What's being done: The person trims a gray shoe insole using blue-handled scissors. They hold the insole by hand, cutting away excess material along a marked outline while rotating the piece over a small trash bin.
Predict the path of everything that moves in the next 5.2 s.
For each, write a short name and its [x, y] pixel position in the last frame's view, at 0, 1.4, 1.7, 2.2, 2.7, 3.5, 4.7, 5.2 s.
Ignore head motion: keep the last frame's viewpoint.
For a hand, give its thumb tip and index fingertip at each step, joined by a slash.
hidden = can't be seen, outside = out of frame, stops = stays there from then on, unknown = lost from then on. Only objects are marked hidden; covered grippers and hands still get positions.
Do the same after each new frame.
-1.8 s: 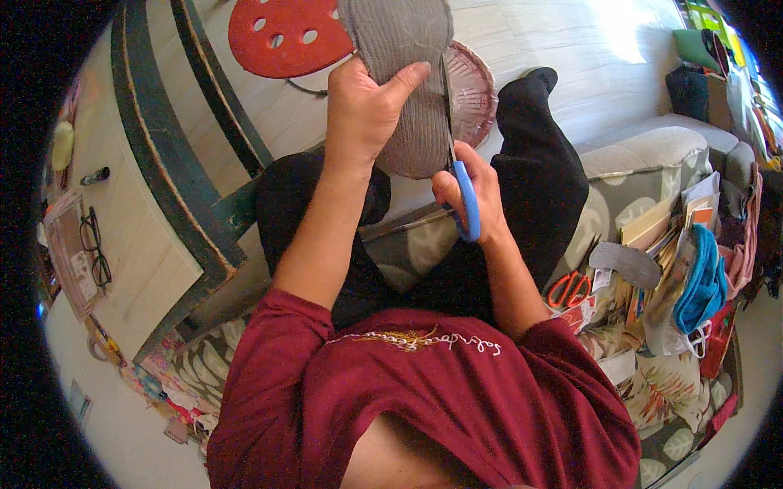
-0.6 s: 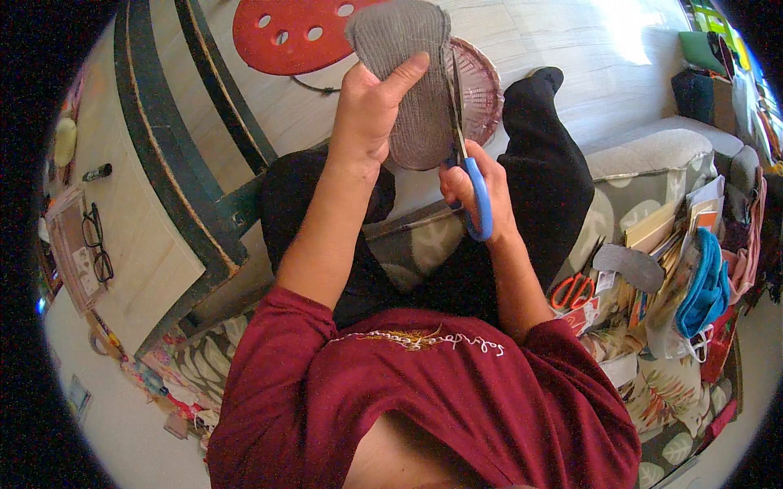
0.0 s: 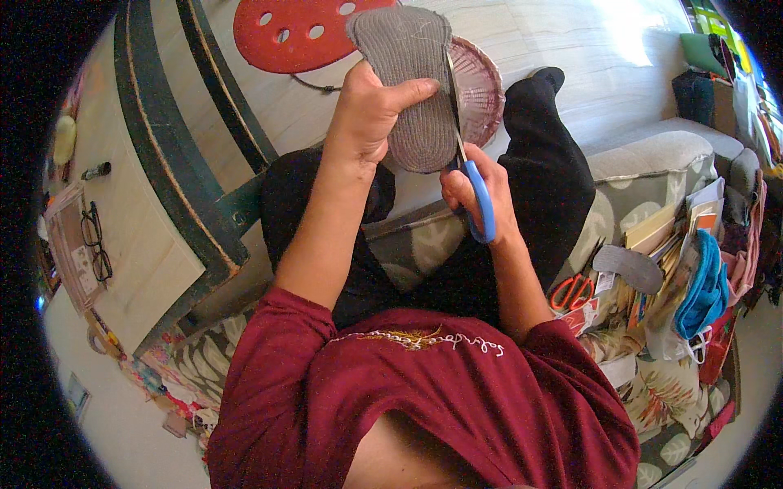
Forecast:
gray shoe insole: [414, 81] [423, 82] [423, 84] [413, 77] [429, 96] [424, 87] [436, 106] [441, 107]
blue-handled scissors: [465, 160] [469, 164] [467, 165] [462, 159] [473, 214] [467, 202] [477, 164] [479, 166]
left hand: [433, 82]/[431, 57] [445, 93]/[441, 58] [438, 73]/[439, 55] [432, 72]/[435, 52] [446, 96]/[437, 68] [438, 74]/[430, 57] [449, 108]/[420, 67] [452, 112]/[426, 72]
right hand: [444, 172]/[445, 164] [436, 169]/[445, 155] [436, 170]/[446, 166] [440, 179]/[439, 156] [444, 171]/[445, 152] [443, 165]/[443, 148] [444, 161]/[449, 137] [445, 165]/[453, 145]

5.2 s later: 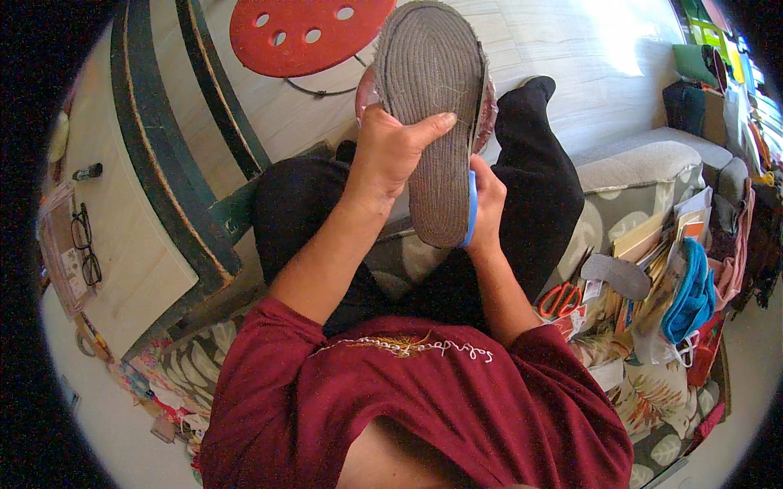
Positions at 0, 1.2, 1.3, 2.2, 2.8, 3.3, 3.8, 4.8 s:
gray shoe insole: [437, 117] [436, 121] [436, 121] [447, 116] [441, 117] [449, 123] [443, 128] [415, 193]
blue-handled scissors: [472, 177] [475, 167] [475, 167] [487, 165] [486, 162] [496, 160] [495, 158] [483, 206]
left hand: [449, 123]/[423, 82] [442, 111]/[428, 72] [443, 110]/[428, 70] [445, 125]/[427, 74] [442, 126]/[427, 70] [449, 141]/[431, 72] [444, 137]/[433, 71] [411, 190]/[420, 138]
right hand: [439, 176]/[447, 156] [452, 177]/[458, 152] [452, 177]/[458, 152] [458, 171]/[464, 146] [458, 171]/[463, 152] [466, 167]/[472, 138] [470, 165]/[470, 146] [465, 227]/[457, 179]

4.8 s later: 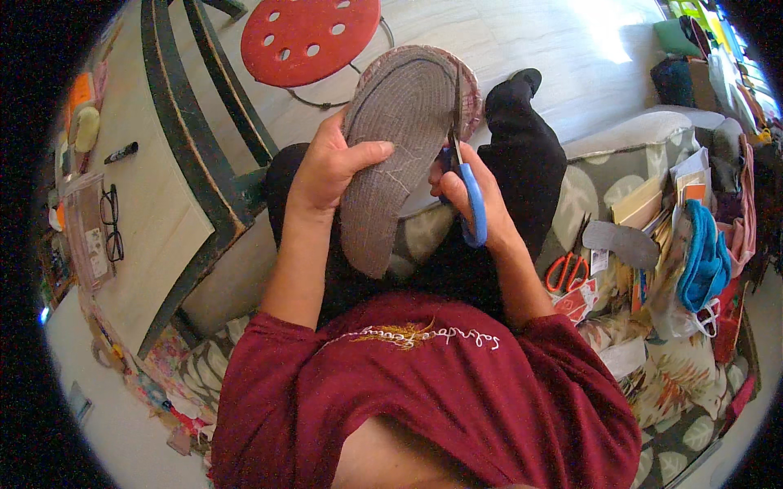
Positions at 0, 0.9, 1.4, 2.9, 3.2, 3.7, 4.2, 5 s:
gray shoe insole: [395, 149] [386, 157] [383, 153] [324, 118] [325, 113] [362, 96] [361, 94] [354, 80]
blue-handled scissors: [460, 161] [462, 157] [466, 154] [437, 169] [429, 170] [450, 146] [446, 143] [446, 151]
left hand: [389, 143]/[396, 107] [380, 153]/[389, 118] [377, 150]/[387, 122] [361, 151]/[382, 115] [388, 93]/[389, 80] [415, 95]/[417, 80] [404, 93]/[414, 80] [391, 87]/[403, 76]
right hand: [441, 174]/[438, 145] [440, 168]/[440, 144] [441, 170]/[441, 149] [414, 175]/[411, 168] [406, 178]/[405, 163] [426, 153]/[426, 129] [427, 151]/[418, 136] [423, 163]/[420, 150]

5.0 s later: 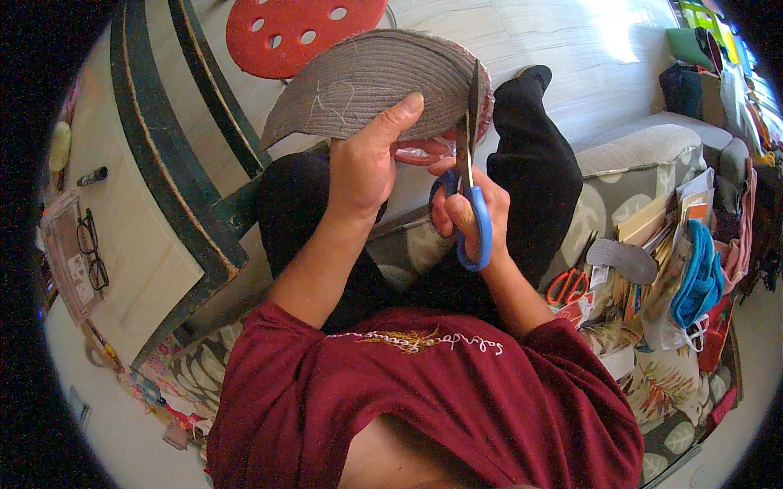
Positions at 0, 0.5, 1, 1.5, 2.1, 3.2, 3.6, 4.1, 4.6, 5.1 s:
gray shoe insole: [365, 88] [367, 85] [373, 88] [367, 87] [368, 82] [386, 86] [386, 86] [392, 80] [392, 79] [403, 82]
left hand: [411, 101]/[425, 86] [422, 106]/[420, 88] [424, 116]/[419, 85] [409, 118]/[402, 69] [396, 110]/[388, 76] [411, 125]/[416, 94] [404, 124]/[411, 92] [421, 108]/[419, 87] [422, 110]/[420, 90] [421, 110]/[416, 82]
right hand: [445, 197]/[435, 169] [449, 192]/[436, 165] [455, 182]/[440, 155] [450, 195]/[438, 159] [445, 201]/[436, 178] [450, 192]/[438, 172] [444, 195]/[441, 179] [442, 183]/[442, 169] [439, 184]/[440, 168] [443, 178]/[443, 158]

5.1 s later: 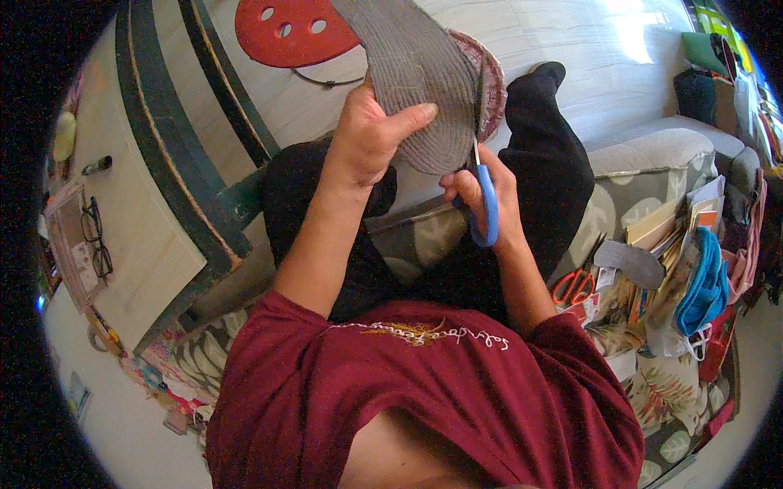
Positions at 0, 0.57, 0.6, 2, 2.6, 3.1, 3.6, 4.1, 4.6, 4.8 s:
gray shoe insole: [414, 73] [413, 76] [413, 76] [413, 86] [423, 93] [424, 91] [426, 110] [427, 108] [438, 126] [437, 127]
left hand: [431, 103]/[427, 74] [433, 114]/[433, 81] [432, 114]/[432, 81] [425, 106]/[426, 77] [436, 125]/[422, 58] [433, 105]/[423, 59] [436, 99]/[440, 89] [435, 100]/[440, 89] [445, 117]/[454, 107] [449, 119]/[458, 108]

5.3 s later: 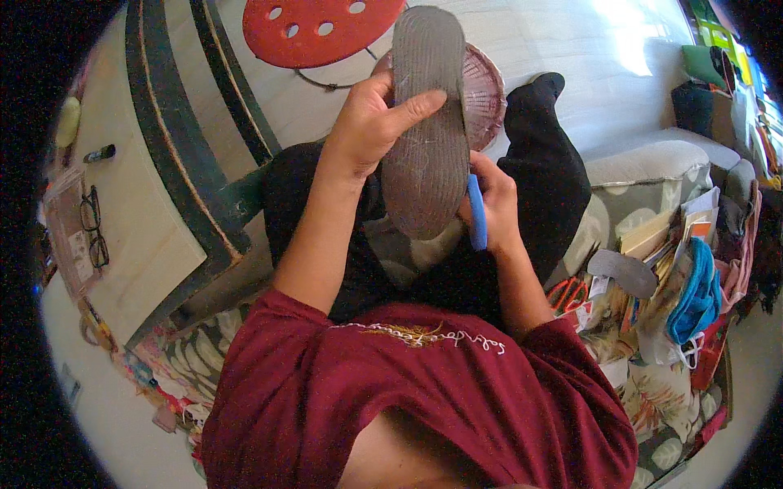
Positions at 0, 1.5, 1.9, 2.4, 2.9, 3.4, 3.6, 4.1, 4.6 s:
gray shoe insole: [427, 127] [430, 149] [436, 153] [431, 151] [431, 150] [432, 151] [434, 153] [438, 161] [427, 141]
blue-handled scissors: [472, 181] [461, 105] [470, 108] [475, 138] [464, 107] [463, 110] [474, 139] [470, 110] [464, 154]
left hand: [437, 100]/[440, 82] [440, 112]/[439, 88] [450, 132]/[453, 101] [447, 130]/[440, 87] [443, 117]/[445, 96] [445, 121]/[448, 101] [448, 122]/[451, 104] [454, 133]/[457, 113] [432, 99]/[422, 71]
right hand: [451, 185]/[457, 155] [434, 187]/[443, 151] [438, 177]/[451, 144] [445, 173]/[453, 143] [434, 182]/[443, 144] [437, 180]/[446, 150] [436, 177]/[447, 143] [438, 174]/[451, 143] [433, 174]/[441, 142]

